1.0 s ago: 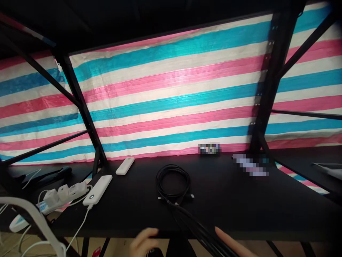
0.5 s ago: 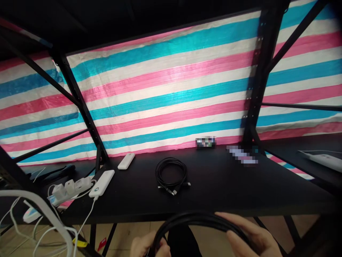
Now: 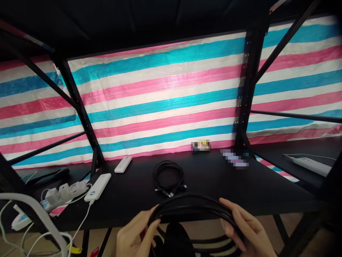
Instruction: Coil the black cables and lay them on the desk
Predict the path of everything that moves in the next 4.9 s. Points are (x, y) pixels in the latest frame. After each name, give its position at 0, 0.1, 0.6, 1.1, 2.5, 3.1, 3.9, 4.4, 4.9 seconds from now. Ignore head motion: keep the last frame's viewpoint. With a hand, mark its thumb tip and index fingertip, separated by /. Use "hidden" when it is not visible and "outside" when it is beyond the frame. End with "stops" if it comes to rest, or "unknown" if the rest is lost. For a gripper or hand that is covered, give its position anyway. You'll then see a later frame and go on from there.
thick black cable: (193, 218) (196, 218) (193, 214) (196, 216) (192, 216) (187, 217) (172, 217) (173, 202) (166, 210)
left hand: (157, 218)/(161, 208) (154, 213)/(159, 205) (141, 197)/(147, 203) (141, 185)/(144, 193) (123, 178)/(127, 179) (145, 180)/(149, 185) (150, 187)/(155, 201) (109, 178)/(116, 187) (105, 185)/(115, 196)
right hand: (232, 204)/(214, 200) (233, 203)/(215, 198) (207, 223)/(204, 205) (229, 217)/(222, 208) (255, 210)/(245, 204) (217, 219)/(210, 233) (200, 198)/(197, 207) (252, 191)/(248, 196) (260, 196)/(249, 200)

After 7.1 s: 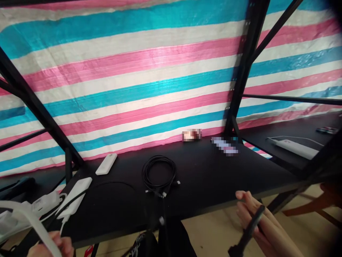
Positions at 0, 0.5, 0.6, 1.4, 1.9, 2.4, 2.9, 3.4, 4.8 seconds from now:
thick black cable: (158, 218) (161, 229) (166, 232) (144, 251) (161, 236) (176, 241) (174, 245) (184, 209) (175, 240)
right hand: (242, 192)/(232, 197) (256, 198)/(247, 200) (254, 201)/(244, 201) (174, 254)/(166, 234) (199, 206)/(216, 225) (183, 209)/(196, 213) (189, 219)/(192, 226) (212, 206)/(225, 230) (199, 214)/(191, 215)

